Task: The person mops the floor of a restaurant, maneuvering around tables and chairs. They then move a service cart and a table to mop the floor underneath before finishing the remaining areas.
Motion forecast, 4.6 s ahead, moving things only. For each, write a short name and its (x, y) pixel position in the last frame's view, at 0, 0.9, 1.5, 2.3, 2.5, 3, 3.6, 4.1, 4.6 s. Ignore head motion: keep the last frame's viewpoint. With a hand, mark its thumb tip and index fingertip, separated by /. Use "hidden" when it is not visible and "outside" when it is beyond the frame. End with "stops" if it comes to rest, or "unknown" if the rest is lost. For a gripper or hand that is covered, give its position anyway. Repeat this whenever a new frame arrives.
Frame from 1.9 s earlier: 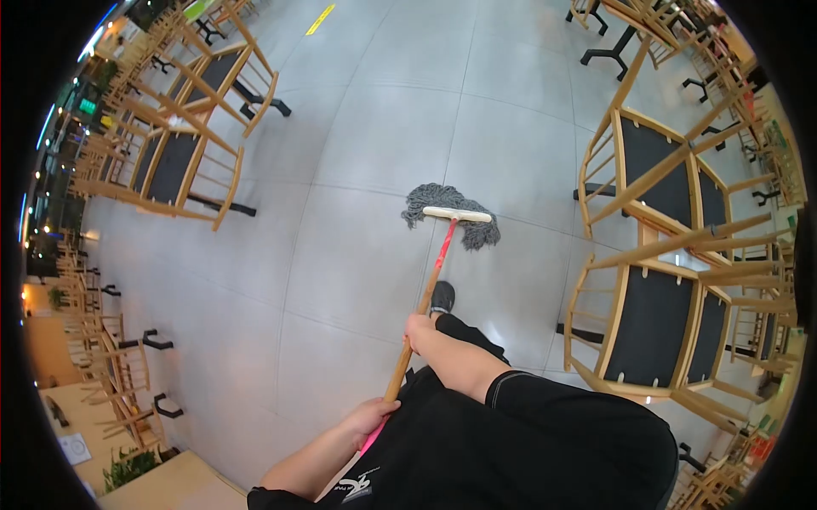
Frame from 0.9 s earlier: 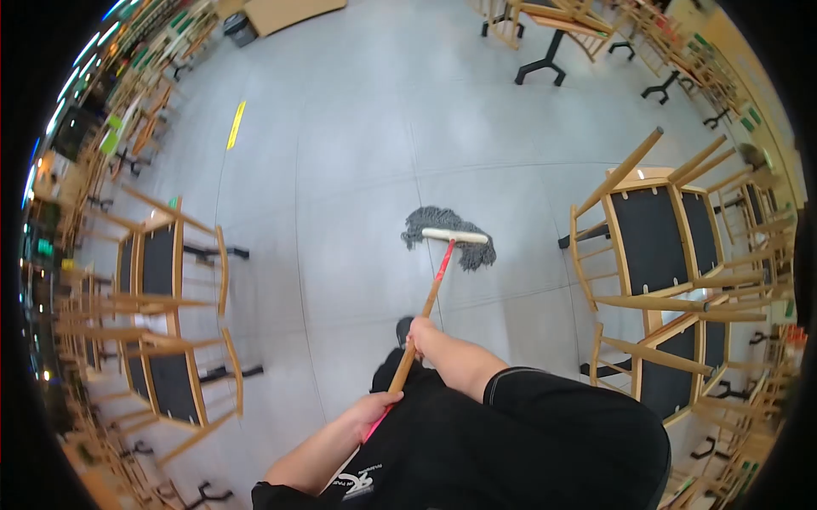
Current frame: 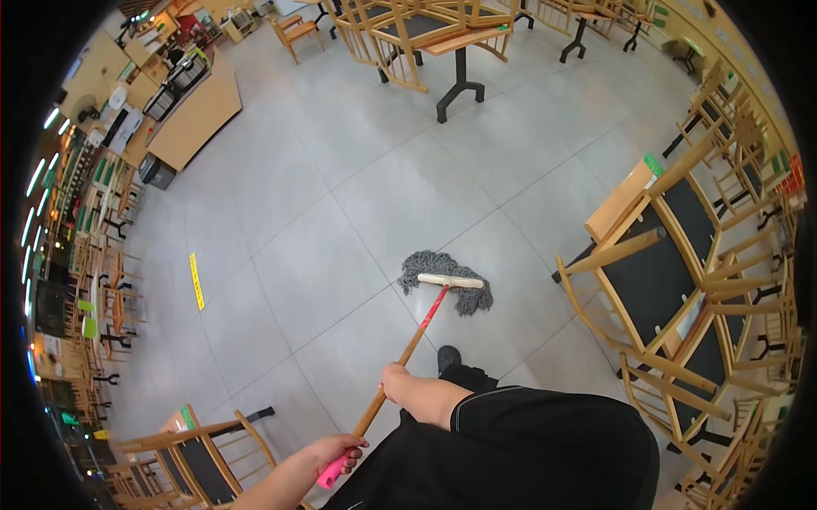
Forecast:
gray string mop with wooden handle and pink grip: (421, 330) (411, 205) (454, 146) (518, 88) (527, 75) (560, 73) (599, 63) (612, 56) (618, 55)
left hand: (362, 443)/(366, 449) (331, 267)/(324, 272) (374, 155)/(369, 162) (477, 69)/(477, 72) (496, 56)/(494, 57) (533, 53)/(533, 55) (586, 45)/(586, 46) (605, 41)/(603, 40) (607, 37)/(606, 36)
right hand: (397, 368)/(387, 375) (391, 245)/(381, 249) (421, 179)/(413, 178) (492, 115)/(487, 114) (508, 100)/(504, 99) (537, 92)/(534, 90) (581, 76)/(578, 76) (598, 69)/(595, 67) (602, 64)/(600, 63)

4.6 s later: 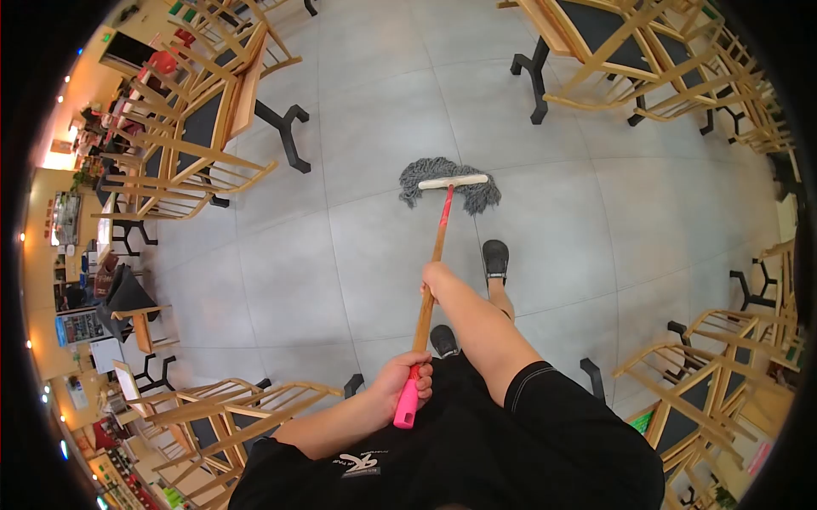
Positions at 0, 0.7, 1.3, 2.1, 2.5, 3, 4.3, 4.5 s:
gray string mop with wooden handle and pink grip: (442, 231) (435, 75) (408, 42) outside outside outside outside outside
left hand: (427, 354)/(427, 360) (439, 121)/(449, 123) (401, 68)/(404, 70) outside outside outside outside outside
right hand: (429, 271)/(425, 274) (428, 128)/(426, 135) (401, 88)/(399, 95) (383, 1)/(380, 2) outside outside outside outside

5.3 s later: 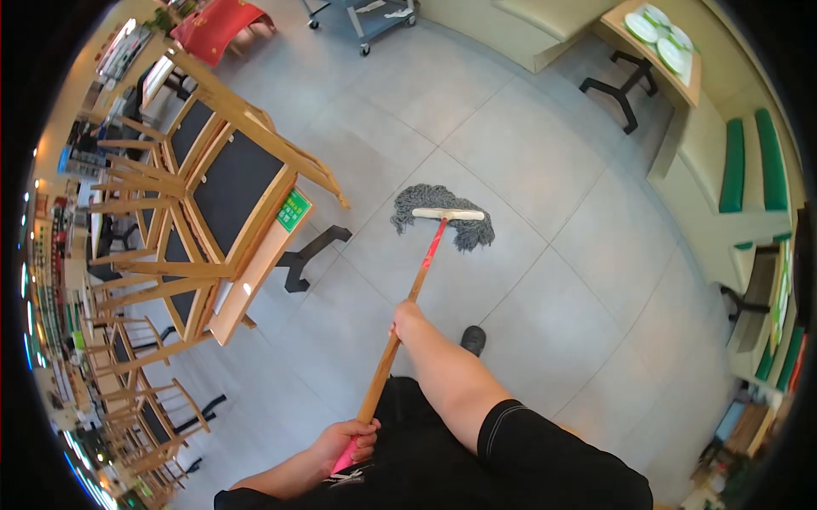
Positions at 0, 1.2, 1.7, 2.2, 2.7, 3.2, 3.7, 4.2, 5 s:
gray string mop with wooden handle and pink grip: (423, 270) (453, 108) (423, 82) (353, 43) (318, 33) (282, 26) (240, 40) (224, 44) (207, 67)
left hand: (369, 428)/(375, 429) (549, 169)/(548, 169) (528, 100)/(526, 102) (393, 19)/(393, 21) (342, 6)/(343, 8) outside (251, 4)/(251, 5) (235, 4)/(236, 5) (220, 16)/(221, 17)
right hand: (406, 302)/(397, 310) (466, 160)/(467, 169) (452, 121)/(457, 130) (381, 76)/(382, 80) (340, 57)/(343, 63) (303, 43)/(306, 46) (263, 50)/(263, 50) (248, 49)/(249, 49) (228, 60)/(232, 57)

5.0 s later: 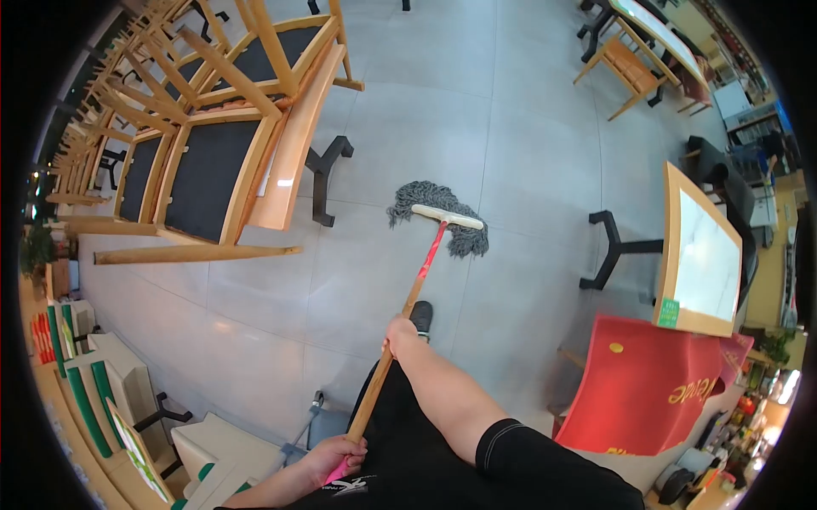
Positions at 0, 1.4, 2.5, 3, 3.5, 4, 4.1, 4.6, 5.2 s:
gray string mop with wooden handle and pink grip: (420, 278) (496, 20) outside outside outside outside outside outside outside
left hand: (362, 449)/(362, 445) (505, 21)/(503, 20) outside outside outside outside outside outside outside
right hand: (401, 316)/(391, 326) (483, 54)/(478, 60) outside outside outside outside outside outside outside

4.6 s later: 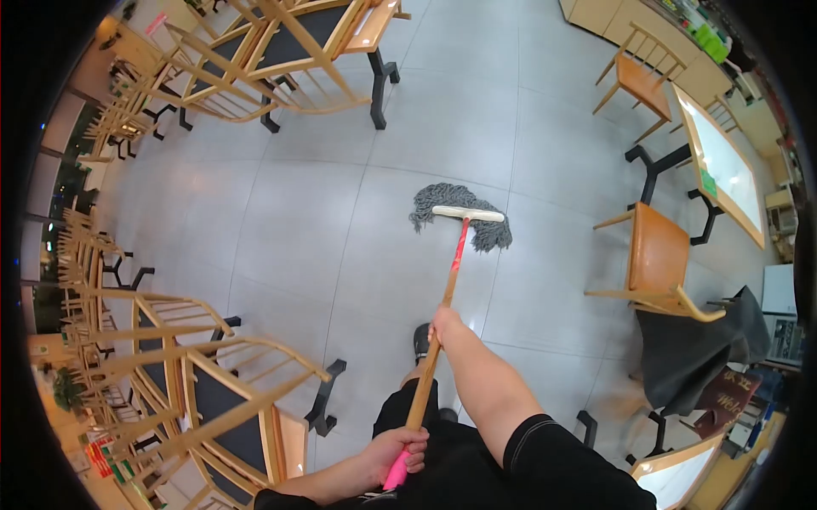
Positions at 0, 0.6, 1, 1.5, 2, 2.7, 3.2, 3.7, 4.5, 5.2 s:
gray string mop with wooden handle and pink grip: (453, 273) (475, 108) (484, 41) (480, 7) outside outside outside outside outside outside
left hand: (424, 434)/(419, 435) (453, 162)/(449, 164) (480, 38)/(481, 37) (494, 2)/(492, 2) outside outside outside outside outside outside
right hand: (441, 303)/(433, 313) (459, 153)/(451, 161) (471, 83)/(467, 86) (478, 37)/(474, 40) (473, 5)/(471, 7) outside outside outside outside outside

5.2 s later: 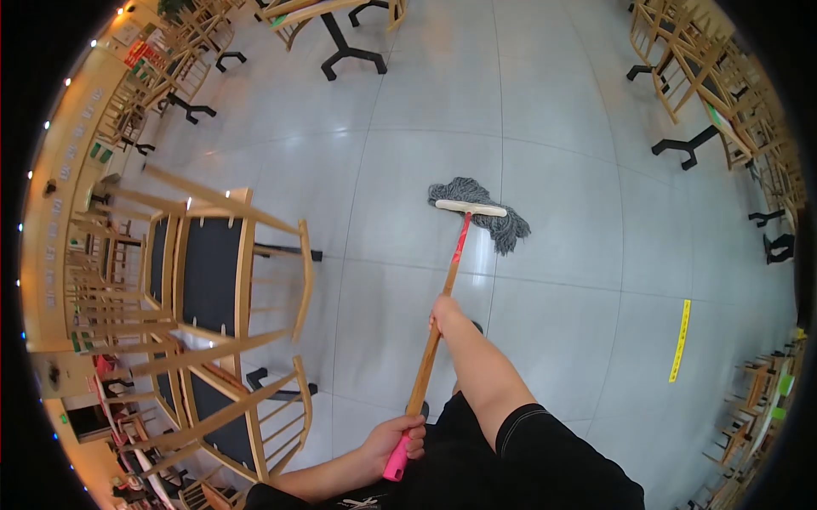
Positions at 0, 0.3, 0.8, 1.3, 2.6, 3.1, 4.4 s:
gray string mop with wooden handle and pink grip: (454, 264) (472, 180) (462, 86) (455, 34) outside outside outside
left hand: (422, 418)/(418, 425) (457, 307)/(451, 316) (459, 131)/(453, 133) (448, 33)/(443, 34) outside outside outside
right hand: (442, 298)/(434, 305) (455, 230)/(449, 237) (455, 136)/(449, 144) (452, 74)/(446, 79) outside outside outside

